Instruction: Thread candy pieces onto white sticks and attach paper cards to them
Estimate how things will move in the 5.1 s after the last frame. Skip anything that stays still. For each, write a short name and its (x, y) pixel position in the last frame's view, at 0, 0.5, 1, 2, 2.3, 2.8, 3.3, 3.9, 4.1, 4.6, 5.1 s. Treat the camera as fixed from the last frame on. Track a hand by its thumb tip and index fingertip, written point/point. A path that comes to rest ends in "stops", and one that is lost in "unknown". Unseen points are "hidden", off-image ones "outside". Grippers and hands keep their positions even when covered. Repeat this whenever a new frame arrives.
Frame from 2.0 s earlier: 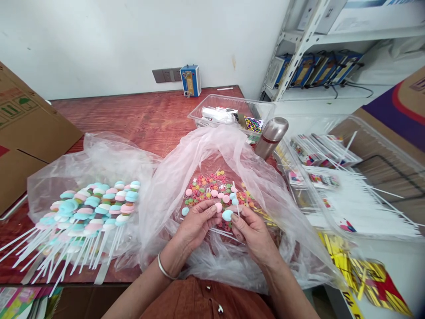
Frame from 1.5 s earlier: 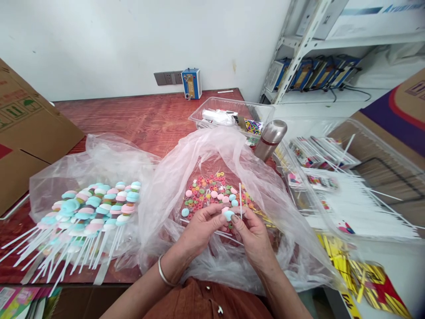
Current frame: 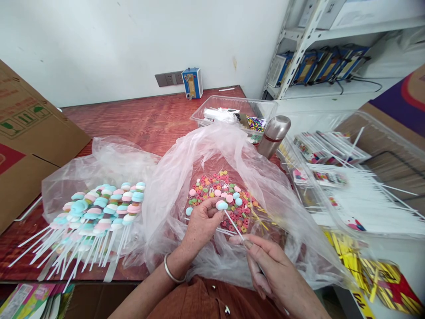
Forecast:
white stick: (242, 237) (242, 240) (239, 242) (261, 243) (263, 244) (264, 245) (265, 250) (263, 251) (262, 252) (272, 250) (269, 250)
blue macaron candy half: (222, 206) (225, 209) (228, 220) (257, 236) (258, 236) (259, 237) (260, 240) (258, 242) (258, 243) (268, 242) (265, 242)
pink macaron candy half: (220, 202) (224, 206) (227, 217) (254, 232) (256, 232) (257, 233) (258, 236) (256, 238) (256, 239) (266, 236) (262, 238)
yellow candy ring: hidden hidden hidden hidden hidden hidden hidden (248, 221) (250, 227) (263, 231) (259, 232)
left hand: (229, 212)/(227, 201) (231, 215)/(230, 205) (226, 225)/(234, 215) (224, 216)/(223, 216) (240, 223)/(240, 223) (242, 223)/(241, 223) (239, 221)/(243, 223) (247, 219)/(246, 227) (250, 227)/(250, 234) (237, 217)/(240, 219) (242, 215)/(246, 213)
right hand: (242, 239)/(229, 242) (240, 236)/(226, 239) (233, 233)/(224, 244) (265, 249)/(265, 261) (266, 251)/(266, 262) (267, 251)/(267, 262) (269, 257)/(269, 269) (268, 259)/(266, 273) (266, 258)/(261, 270) (273, 252)/(271, 267) (269, 253)/(271, 271)

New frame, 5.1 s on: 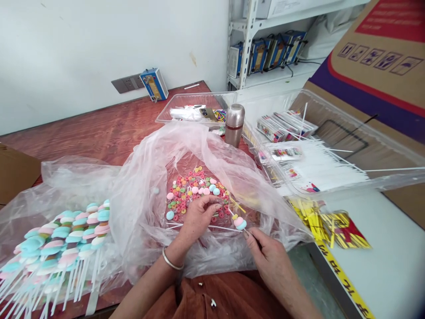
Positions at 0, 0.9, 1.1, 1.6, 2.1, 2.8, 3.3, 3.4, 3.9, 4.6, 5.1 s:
white stick: (246, 231) (251, 228) (251, 229) (251, 229) (242, 229) (233, 230) (230, 238) (230, 238) (226, 238) (225, 228) (232, 231)
blue macaron candy half: (242, 225) (246, 221) (246, 222) (245, 222) (236, 223) (228, 224) (225, 231) (226, 230) (223, 231) (222, 222) (229, 225)
pink macaron candy half: (239, 222) (244, 218) (244, 218) (243, 218) (234, 220) (226, 221) (224, 226) (224, 226) (222, 227) (220, 219) (228, 223)
yellow candy ring: (235, 217) (240, 214) (240, 214) (240, 214) (231, 216) (223, 217) (222, 222) (222, 222) (222, 222) (217, 214) (213, 197)
left hand: (219, 205)/(222, 203) (223, 208)/(223, 207) (219, 206)/(219, 206) (204, 204)/(209, 204) (213, 210)/(215, 206) (217, 209)/(216, 208) (217, 214)/(221, 211) (217, 214)/(222, 211) (218, 217)/(223, 213) (209, 206)/(218, 209) (219, 210)/(231, 215)
right hand: (245, 233)/(250, 249) (252, 230)/(255, 243) (252, 231)/(253, 243) (253, 232)/(250, 236) (243, 234)/(245, 243) (235, 233)/(233, 241) (227, 235)/(226, 249) (227, 234)/(223, 245) (224, 235)/(222, 248) (224, 229)/(227, 241) (230, 237)/(229, 244)

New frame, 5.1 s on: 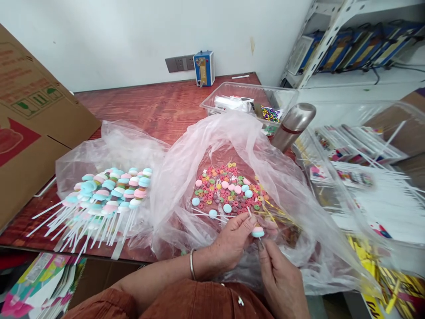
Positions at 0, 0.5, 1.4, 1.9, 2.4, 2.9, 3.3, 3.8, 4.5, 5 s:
white stick: (260, 241) (249, 195) (258, 196) (250, 222) (251, 220) (248, 217) (242, 221) (243, 225) (253, 213) (265, 213)
blue macaron candy half: (258, 234) (246, 189) (257, 189) (247, 216) (248, 213) (246, 210) (240, 215) (241, 219) (251, 210) (264, 209)
pink macaron candy half: (258, 230) (245, 186) (258, 185) (245, 212) (247, 209) (245, 207) (238, 211) (240, 215) (249, 206) (263, 205)
yellow candy ring: (246, 198) (244, 183) (258, 181) (244, 207) (245, 205) (240, 206) (237, 207) (241, 205) (248, 203) (262, 201)
pink macaron candy: hidden hidden (241, 193) (233, 184) (238, 190) (242, 200) (234, 202) (238, 207) (245, 197) (261, 195)
left hand: (260, 216)/(270, 226) (229, 187)/(236, 186) (250, 200)/(248, 192) (237, 190)/(237, 182) (241, 194)/(243, 188) (243, 206)/(249, 199) (232, 183)/(242, 193) (238, 192)/(246, 205) (223, 183)/(225, 179) (226, 197)/(232, 198)
right hand: (259, 246)/(253, 253) (245, 197)/(243, 198) (247, 192)/(244, 184) (250, 219)/(241, 230) (250, 215)/(241, 224) (245, 213)/(238, 220) (243, 223)/(239, 231) (242, 234)/(235, 230) (254, 217)/(252, 227) (264, 217)/(261, 228)

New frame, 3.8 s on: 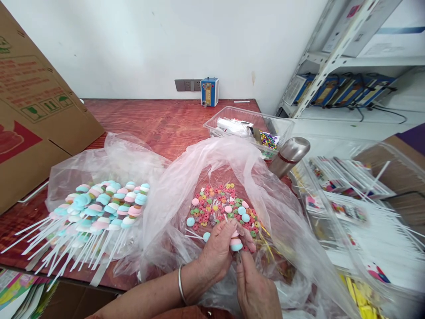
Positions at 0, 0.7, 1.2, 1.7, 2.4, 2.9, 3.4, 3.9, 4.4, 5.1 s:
white stick: (238, 253) (249, 242) (261, 243) (254, 243) (251, 243) (242, 243) (242, 246) (240, 248) (240, 249) (239, 252)
blue macaron candy half: (236, 246) (248, 238) (260, 238) (253, 239) (249, 239) (241, 238) (240, 240) (239, 242) (239, 243) (237, 247)
pink macaron candy half: (236, 242) (246, 233) (259, 234) (252, 234) (248, 234) (239, 234) (239, 236) (238, 238) (237, 239) (236, 243)
yellow candy ring: (238, 232) (244, 229) (259, 229) (251, 230) (246, 230) (238, 229) (237, 231) (237, 233) (235, 234) (235, 238)
pink macaron candy: (234, 234) (242, 223) (257, 222) (248, 222) (244, 221) (236, 222) (235, 224) (235, 227) (233, 227) (233, 231)
left hand: (236, 219)/(243, 234) (220, 207)/(222, 201) (222, 221)/(228, 222) (211, 193)/(215, 197) (209, 191)/(213, 194) (224, 198)/(223, 200) (233, 206)/(228, 207) (233, 210)/(229, 213) (227, 213)/(230, 213) (227, 219)/(232, 219)
right hand: (237, 264)/(229, 258) (250, 246)/(248, 258) (260, 247)/(257, 259) (253, 249)/(251, 259) (250, 247)/(247, 257) (245, 248)/(242, 258) (244, 249)/(243, 263) (242, 250)/(241, 265) (241, 251)/(238, 263) (239, 255)/(236, 268)

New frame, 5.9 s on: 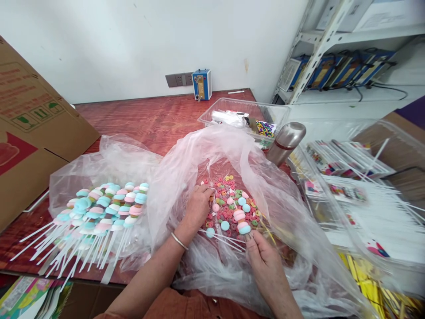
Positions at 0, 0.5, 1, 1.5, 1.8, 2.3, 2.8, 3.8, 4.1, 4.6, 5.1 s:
white stick: (246, 235) (240, 236) (240, 237) (239, 240) (239, 240) (241, 237) (267, 232) (235, 222) (243, 222) (257, 230) (250, 230)
blue macaron candy half: (245, 229) (239, 231) (238, 232) (237, 234) (238, 235) (240, 231) (265, 227) (232, 217) (243, 217) (256, 221) (250, 224)
pink macaron candy half: (243, 226) (237, 227) (236, 228) (236, 230) (237, 231) (238, 227) (264, 223) (230, 213) (241, 212) (257, 215) (248, 219)
yellow candy ring: (242, 222) (235, 222) (234, 223) (235, 226) (235, 226) (237, 223) (262, 219) (229, 210) (240, 209) (256, 211) (247, 215)
pink macaron candy: (239, 215) (233, 216) (232, 217) (233, 219) (233, 220) (235, 217) (261, 213) (226, 205) (237, 203) (255, 204) (246, 208)
orange candy ring: hidden (225, 201) (226, 201) (228, 206) (229, 207) (233, 211) (259, 206) (241, 198) (235, 195) (255, 195) (245, 199)
blue macaron candy half: (193, 214) (193, 214) (193, 214) (193, 214) (193, 214) (193, 214) (193, 214) (193, 215) (215, 226) (232, 234) (235, 235)
left hand: (210, 195)/(216, 194) (230, 202)/(227, 205) (229, 201)/(225, 202) (229, 205)/(231, 202) (229, 207)/(232, 205) (231, 212)/(236, 211) (238, 201)/(246, 199) (191, 214)/(196, 214) (215, 224)/(217, 217) (233, 235)/(229, 222) (238, 238)/(235, 230)
right hand: (247, 237)/(246, 249) (241, 236)/(243, 250) (240, 238)/(243, 252) (239, 237)/(232, 247) (239, 237)/(233, 246) (241, 235)/(236, 246) (267, 233)/(261, 244) (229, 224)/(230, 227) (237, 226)/(234, 229) (243, 229)/(242, 227) (243, 231)/(235, 230)

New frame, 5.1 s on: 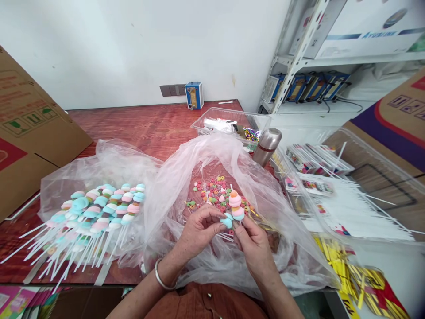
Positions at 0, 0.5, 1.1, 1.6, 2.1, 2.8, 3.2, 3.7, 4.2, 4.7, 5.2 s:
white stick: (239, 220) (243, 220) (228, 234) (228, 235) (225, 231) (223, 232) (203, 251) hidden hidden hidden hidden
blue macaron candy half: (238, 215) (242, 213) (231, 239) (229, 238) (226, 233) (227, 232) hidden hidden hidden hidden hidden
pink macaron candy half: (237, 211) (242, 208) (228, 234) (227, 233) (225, 229) (225, 227) hidden hidden hidden hidden hidden
yellow candy ring: (236, 207) (242, 204) (226, 230) (225, 229) (223, 226) hidden hidden hidden hidden hidden hidden
pink macaron candy: (235, 201) (242, 198) (222, 223) (223, 221) (221, 218) (219, 216) hidden hidden hidden hidden hidden
orange candy ring: (234, 194) (241, 191) (219, 216) (220, 214) (219, 211) hidden hidden hidden hidden hidden hidden
blue macaron candy half: (225, 222) (225, 218) (211, 204) (215, 206) (215, 204) (212, 204) (189, 221) hidden hidden hidden hidden
blue macaron candy half: (228, 217) (226, 215) (211, 202) (215, 204) (216, 202) (215, 202) (196, 216) hidden hidden hidden hidden
white stick: hidden hidden hidden hidden hidden hidden hidden hidden hidden (225, 234) (215, 224)
left hand: (228, 226)/(226, 220) (228, 226)/(228, 213) (216, 209)/(212, 200) (218, 211)/(215, 204) (211, 202)/(214, 200) (207, 194)/(213, 197) (185, 219)/(195, 212) (135, 190)/(131, 183) unknown
right hand: (233, 221)/(227, 222) (230, 219)/(228, 209) (231, 243)/(222, 257) (227, 243)/(217, 246) (224, 238)/(216, 241) (221, 242)/(216, 229) (196, 248)/(189, 236) (226, 236)/(224, 240) (222, 226)/(218, 223) (266, 206)/(265, 195) (232, 231)/(226, 218)

